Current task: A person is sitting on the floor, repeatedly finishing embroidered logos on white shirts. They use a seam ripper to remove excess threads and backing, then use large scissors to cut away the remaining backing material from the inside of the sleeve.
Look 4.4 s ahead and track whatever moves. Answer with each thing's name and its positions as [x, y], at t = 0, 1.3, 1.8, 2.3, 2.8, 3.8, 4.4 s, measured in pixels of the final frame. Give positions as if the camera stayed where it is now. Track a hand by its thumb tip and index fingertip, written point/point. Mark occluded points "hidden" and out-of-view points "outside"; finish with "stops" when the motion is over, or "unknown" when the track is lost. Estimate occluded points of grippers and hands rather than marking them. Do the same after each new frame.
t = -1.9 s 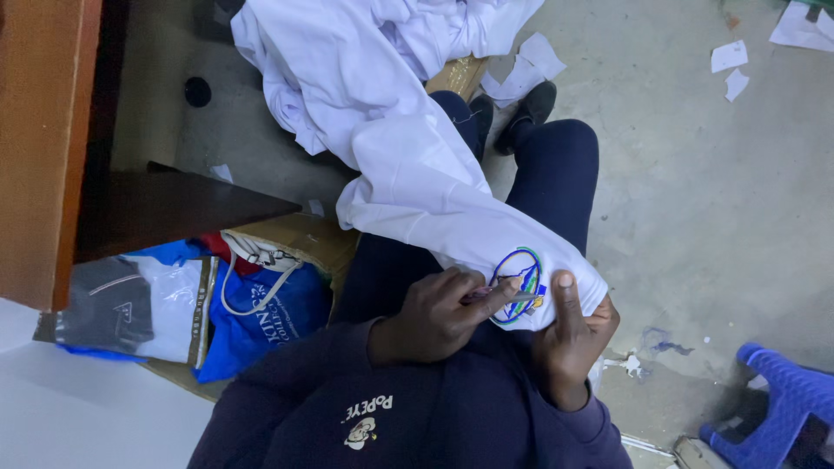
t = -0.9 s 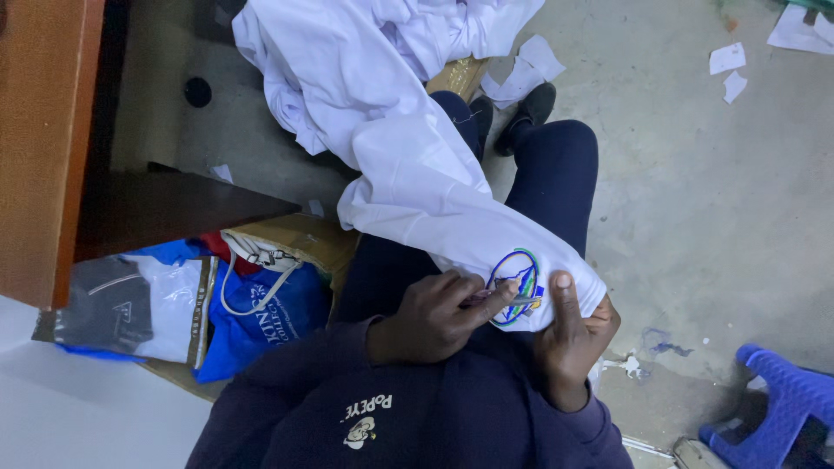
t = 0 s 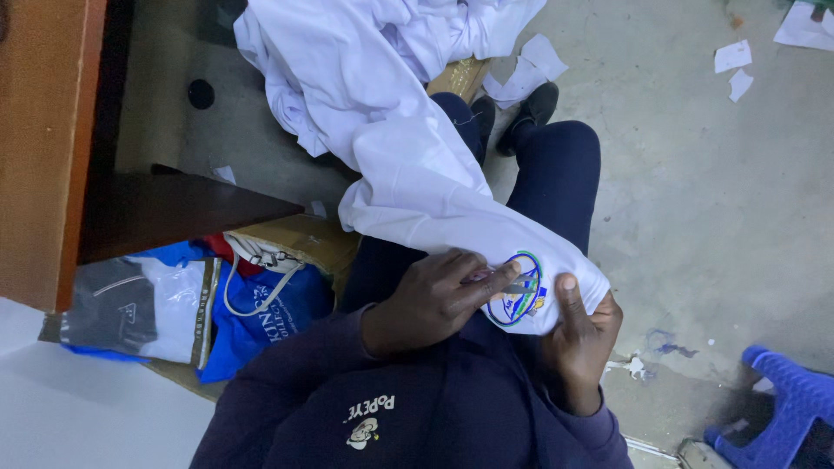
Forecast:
white shirt with embroidered logo: [410, 164] [411, 162] [415, 160] [396, 156] [405, 150] stops
small pink thread snips: [493, 280] [491, 377] [484, 321] [459, 240] [507, 301] [499, 291] [497, 286]
left hand: [501, 293]/[519, 267] [508, 398]/[529, 413] [496, 298]/[524, 295] [499, 243]/[488, 238] [520, 343]/[541, 349] [508, 303]/[522, 265] [505, 298]/[506, 261]
right hand: [564, 277]/[557, 259] [581, 258]/[555, 248] [597, 254]/[566, 254] [522, 300]/[538, 259] [570, 277]/[566, 254] [557, 271]/[549, 240] [561, 270]/[541, 238]

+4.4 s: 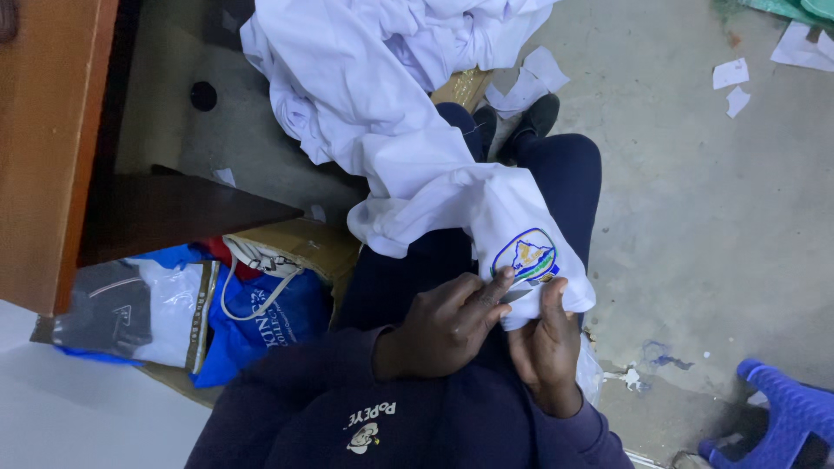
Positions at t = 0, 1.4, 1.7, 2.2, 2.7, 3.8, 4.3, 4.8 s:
right hand: [563, 282]/[544, 249] [559, 284]/[539, 254] [557, 285]/[535, 257] [559, 288]/[542, 256] [561, 289]/[546, 257] [568, 290]/[545, 262] [562, 284]/[531, 271] [563, 290]/[542, 263]

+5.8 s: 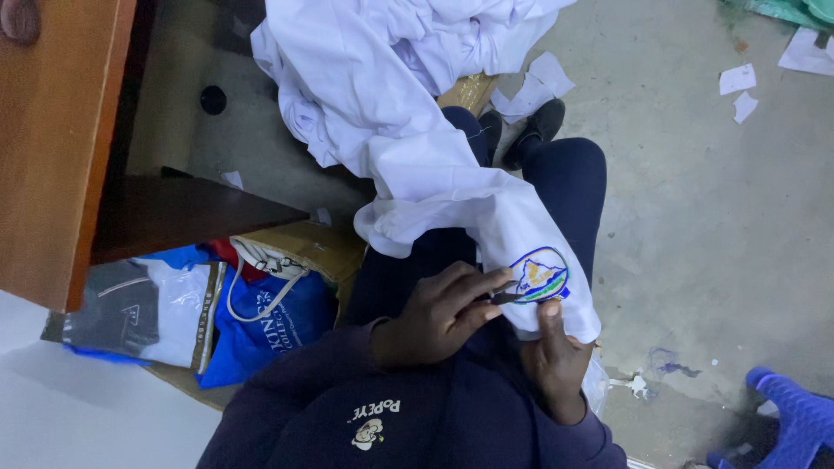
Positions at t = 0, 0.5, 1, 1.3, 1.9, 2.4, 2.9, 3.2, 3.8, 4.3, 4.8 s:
small pink thread snips: [493, 298] [423, 240] [450, 255] [483, 273] [498, 302] [498, 302] [498, 298] [497, 294] [500, 293] [495, 305] [497, 300]
left hand: [497, 308]/[507, 271] [438, 225]/[429, 176] [464, 250]/[476, 220] [498, 282]/[504, 241] [505, 313]/[513, 278] [505, 314]/[512, 278] [507, 308]/[511, 275] [503, 301]/[516, 276] [505, 304]/[510, 276] [501, 315]/[506, 280] [497, 310]/[508, 275]
right hand: [553, 303]/[553, 267] [539, 310]/[547, 301] [551, 298]/[563, 259] [551, 292]/[560, 254] [551, 300]/[556, 261] [551, 302]/[555, 263] [550, 299]/[550, 260] [552, 295]/[550, 258] [546, 304]/[547, 261] [553, 302]/[549, 263] [555, 305]/[553, 264]

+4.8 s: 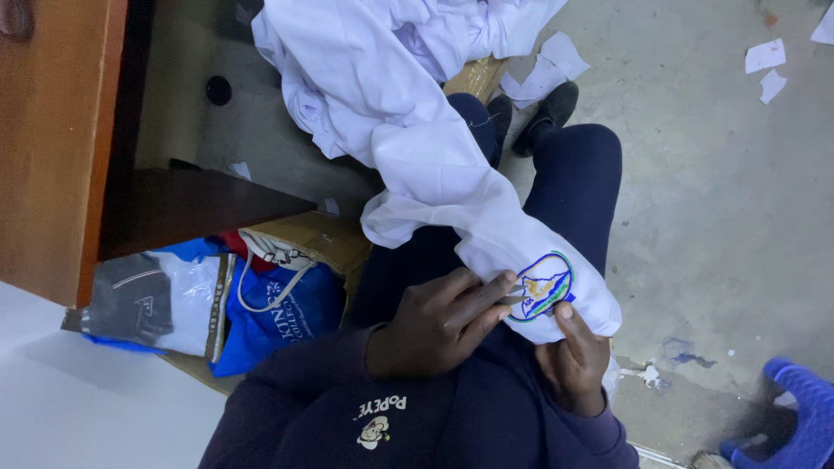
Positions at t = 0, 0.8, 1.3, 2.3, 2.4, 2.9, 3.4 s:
white shirt with embroidered logo: [421, 154] [424, 154] [428, 156] [426, 149] [425, 143] [412, 146] [443, 132]
small pink thread snips: [503, 300] [506, 290] [482, 371] [498, 243] [510, 254] [491, 188] [549, 205]
left hand: [503, 309]/[514, 273] [511, 297]/[514, 272] [517, 408]/[525, 408] [540, 260]/[551, 229] [532, 294]/[529, 285] [528, 208]/[526, 208] [567, 217]/[592, 180]
right hand: [564, 303]/[562, 260] [561, 301]/[563, 256] [527, 310]/[535, 278] [556, 312]/[562, 261] [597, 280]/[583, 250] [577, 252]/[596, 212] [752, 239]/[741, 202]

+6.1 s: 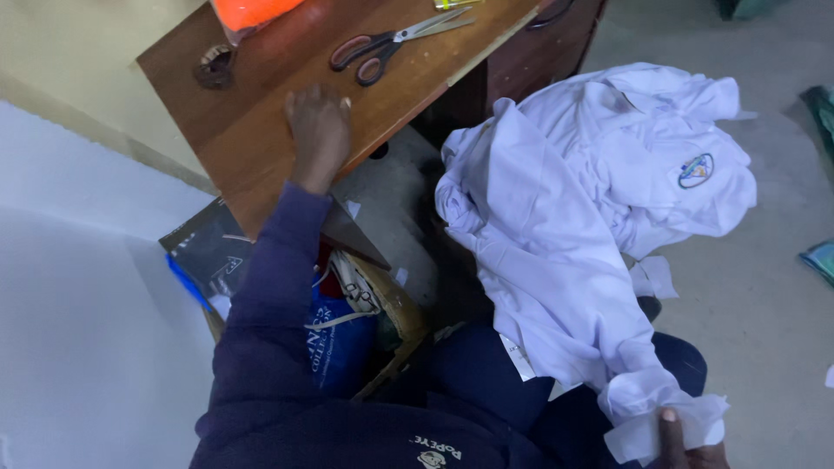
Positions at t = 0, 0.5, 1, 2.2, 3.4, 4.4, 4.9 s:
white shirt with embroidered logo: hidden [571, 272] [583, 281] [588, 285] [591, 285] [585, 281] [603, 290]
large scissors with red and black handles: [395, 40] [390, 77] [546, 426] [603, 449] [603, 443] [583, 432] [606, 450]
left hand: [347, 101]/[336, 98] [371, 94]/[349, 102] [508, 446]/[503, 423] [564, 468]/[557, 442] [566, 457]/[552, 424] [534, 412]/[544, 397] [562, 464]/[554, 429]

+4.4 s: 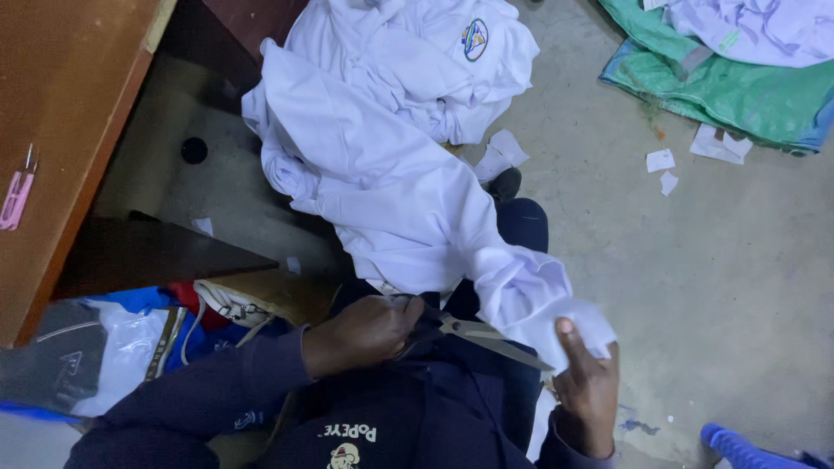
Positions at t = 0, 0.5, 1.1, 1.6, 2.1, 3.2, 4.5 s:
white shirt with embroidered logo: [397, 195] [401, 199] [397, 197] [394, 199] [421, 210] [379, 193] [395, 201]
large scissors with red and black handles: [453, 328] [469, 335] [468, 337] [485, 343] [437, 332] [492, 211] [447, 323]
left hand: [409, 336]/[413, 318] [440, 369]/[425, 342] [427, 364]/[422, 346] [406, 326]/[407, 319] [398, 347]/[395, 324] [472, 269]/[454, 252] [411, 361]/[404, 329]
right hand: [564, 348]/[567, 319] [557, 325]/[560, 343] [519, 343]/[523, 335] [558, 351]/[564, 342] [648, 323]/[642, 324] [475, 315]/[477, 318] [540, 309]/[539, 329]

